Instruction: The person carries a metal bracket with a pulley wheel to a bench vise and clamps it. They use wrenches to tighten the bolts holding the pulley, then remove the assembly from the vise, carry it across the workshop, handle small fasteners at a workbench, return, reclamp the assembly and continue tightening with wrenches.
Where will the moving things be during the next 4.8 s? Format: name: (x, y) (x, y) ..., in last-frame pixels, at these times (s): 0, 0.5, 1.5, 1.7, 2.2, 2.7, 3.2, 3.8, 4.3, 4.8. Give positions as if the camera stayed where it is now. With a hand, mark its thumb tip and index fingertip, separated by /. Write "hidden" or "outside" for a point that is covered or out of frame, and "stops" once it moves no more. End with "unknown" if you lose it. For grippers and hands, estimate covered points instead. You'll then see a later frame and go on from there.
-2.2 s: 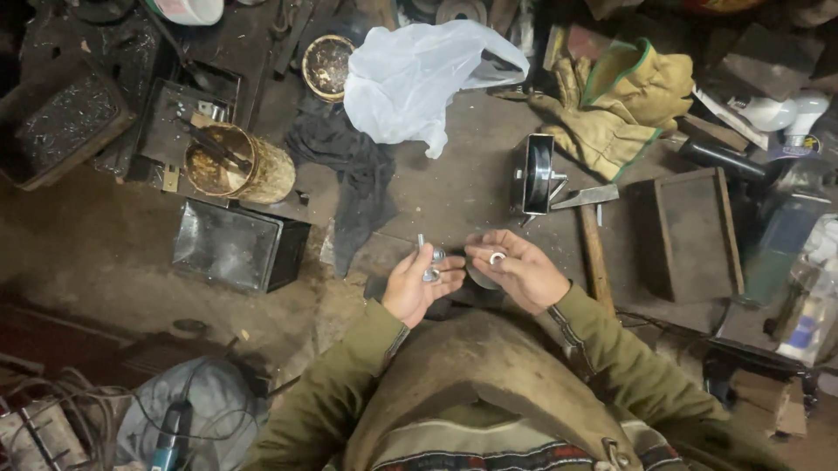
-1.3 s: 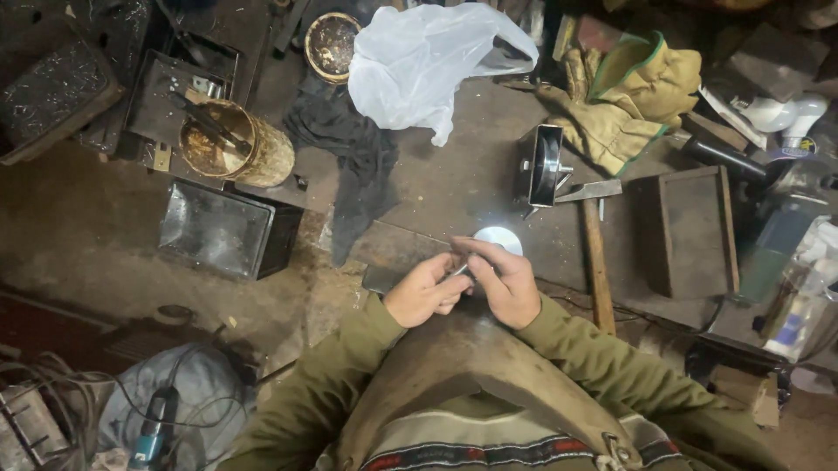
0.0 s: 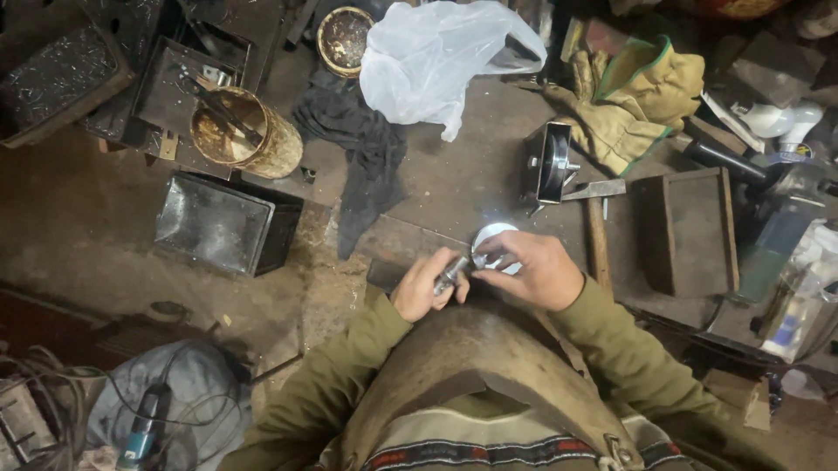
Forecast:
steel bolt with spacers and nut: (450, 275) (467, 277) (439, 252) (438, 251) (427, 251) (458, 273) (461, 281) (465, 287) (465, 280) (471, 281)
left hand: (446, 251)/(467, 275) (451, 258)/(465, 293) (421, 228)/(453, 236) (420, 227)/(446, 236) (422, 229)/(438, 245) (466, 285)/(459, 276) (464, 294)/(456, 289) (469, 296)/(463, 284) stops
right hand: (482, 276)/(483, 250) (478, 288)/(478, 264) (452, 265)/(451, 260) (452, 264)/(444, 253) (465, 263)/(467, 241) (476, 280)/(464, 257) (478, 292)/(467, 270) (478, 280)/(481, 280) (492, 270)/(486, 279) (511, 279)/(500, 299)

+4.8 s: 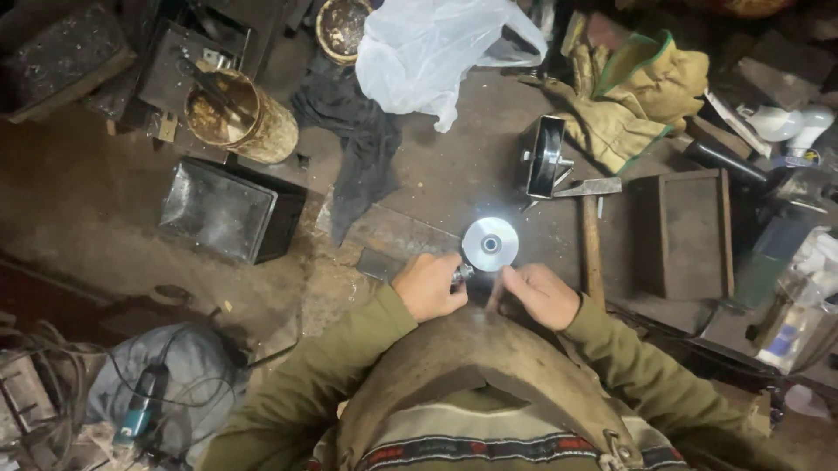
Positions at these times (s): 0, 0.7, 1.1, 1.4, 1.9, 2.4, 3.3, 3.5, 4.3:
loose silver pulley wheel: (490, 243) (496, 241) (487, 239) (469, 246) (448, 191) (432, 151) hidden hidden hidden
white plastic bag: (424, 52) (436, 42) (416, 72) (394, 115) (440, 209) (422, 166) (413, 178) stops
metal bracket with pulley wheel: (545, 157) (545, 157) (545, 157) (545, 157) (545, 157) (545, 157) (545, 157) (539, 161) (546, 344)
left hand: (462, 288)/(454, 273) (452, 126)/(418, 100) (371, 121)/(369, 101) (363, 168)/(377, 151) (411, 276)/(411, 269) (331, 171)/(367, 174) (445, 257)/(432, 210) (544, 230)/(520, 166) (520, 386)/(576, 297)
right hand: (500, 274)/(489, 294) (479, 278)/(511, 217) (473, 266)/(503, 213) (460, 274)/(472, 224) (419, 227)/(428, 192) (425, 175)/(441, 156) (578, 183)/(588, 181) (562, 153)/(556, 165) (575, 359)/(561, 351)

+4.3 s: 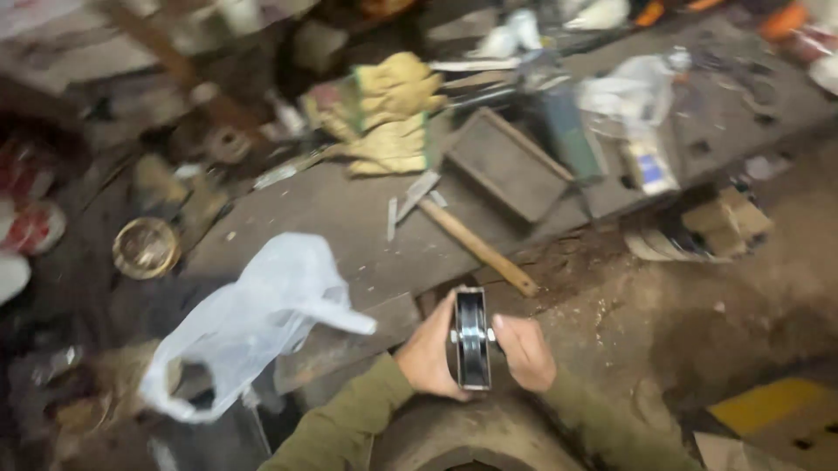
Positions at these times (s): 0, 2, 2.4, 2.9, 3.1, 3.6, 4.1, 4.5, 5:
metal bracket with pulley wheel: (471, 338) outside outside outside outside outside outside stops
left hand: (476, 391)/(458, 284) outside outside outside outside outside outside outside outside
right hand: (503, 328)/(497, 328) outside outside outside outside outside outside outside outside

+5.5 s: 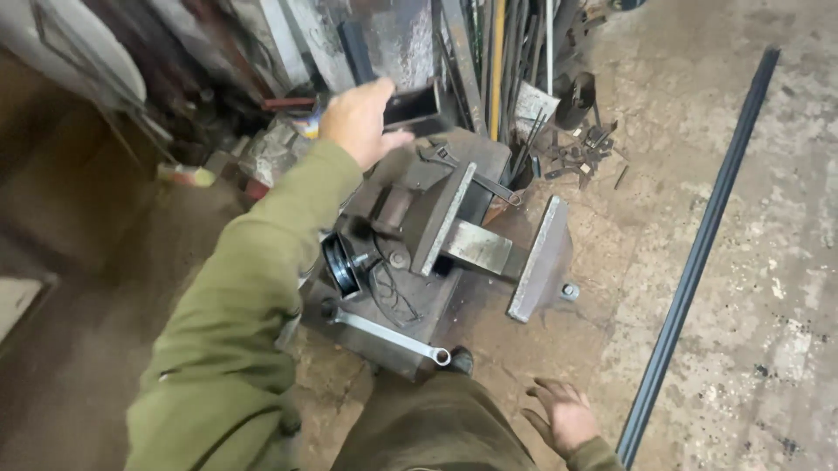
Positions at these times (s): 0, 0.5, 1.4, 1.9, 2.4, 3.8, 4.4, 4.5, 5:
metal bracket with pulley wheel: (342, 266) (342, 266) (302, 282) (373, 352) (482, 264) (476, 246) stops
empty rectangular steel bracket: (411, 111) (425, 173) (406, 165) stops
bench vise handle: (570, 292) (570, 292) (570, 292) (570, 292) (570, 292) (564, 244) (558, 255) (557, 251) (564, 253)
left hand: (411, 145)/(387, 107) (407, 185)/(416, 161) (312, 286)/(332, 282) (302, 366)/(339, 306) (451, 294)/(462, 236) (454, 267)/(474, 226) (386, 283)/(380, 237) (369, 312)/(357, 287) (454, 301)/(445, 255)
right hand: (527, 416)/(530, 393) (496, 432)/(506, 415) (404, 408)/(414, 397) (385, 399)/(372, 358) (461, 390)/(453, 360) (566, 261)/(553, 239) (549, 237)/(552, 227) (549, 235)/(549, 223) (557, 230)/(565, 219)

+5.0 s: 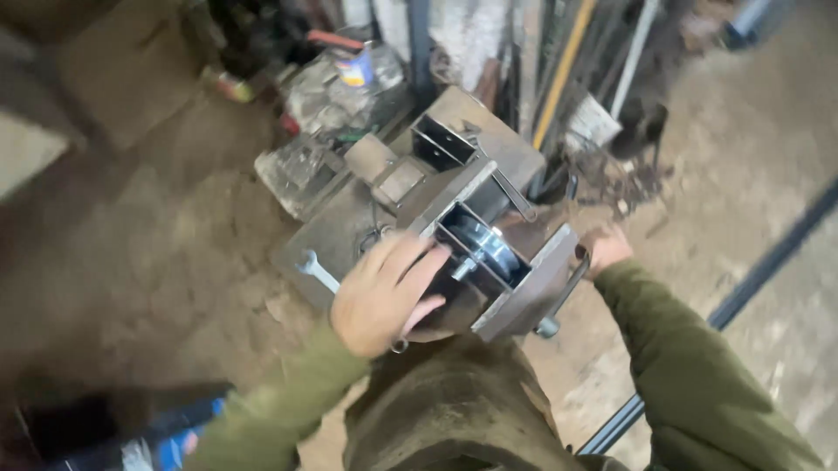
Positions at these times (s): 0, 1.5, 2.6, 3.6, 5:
metal bracket with pulley wheel: (481, 247) (522, 262) (505, 240) stops
bench vise handle: (570, 285) (590, 288) (570, 317) stops
silver combination wrench: (335, 288) (335, 288) (352, 302) (399, 336) (433, 369)
dark adjustable wrench: (504, 181) (504, 181) (516, 155) (628, 256) (627, 304)
left hand: (436, 297)/(442, 250) (497, 237)/(508, 218) (400, 331)/(356, 341) (432, 374)/(417, 376) (459, 416)/(443, 404)
right hand: (571, 260)/(584, 252) (585, 279)/(587, 267) (527, 175)/(533, 185) (661, 281)/(629, 249) (655, 314)/(625, 275)

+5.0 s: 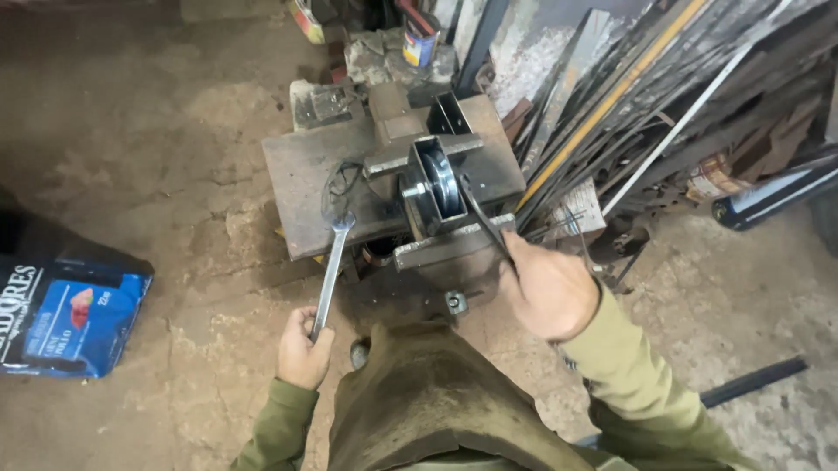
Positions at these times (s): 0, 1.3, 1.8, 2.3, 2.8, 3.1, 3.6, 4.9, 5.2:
silver combination wrench: (330, 281) (308, 356) (341, 305) (377, 299) (352, 327) (304, 202) (364, 80) (458, 286) (417, 276)
left hand: (328, 329)/(320, 314) (270, 283)/(292, 315) (340, 341)/(323, 322) (355, 381)/(396, 333) (360, 327)/(355, 319) (307, 186)/(297, 203) (363, 63)/(355, 91) (478, 337)/(458, 327) (438, 350)/(431, 339)
right hand: (510, 268)/(505, 232) (529, 277)/(519, 265) (529, 275)/(519, 261) (528, 279)/(519, 266) (529, 278)/(520, 266) (528, 279)/(519, 269) (528, 278)/(519, 267) (523, 274)/(519, 261) (518, 265)/(524, 261)

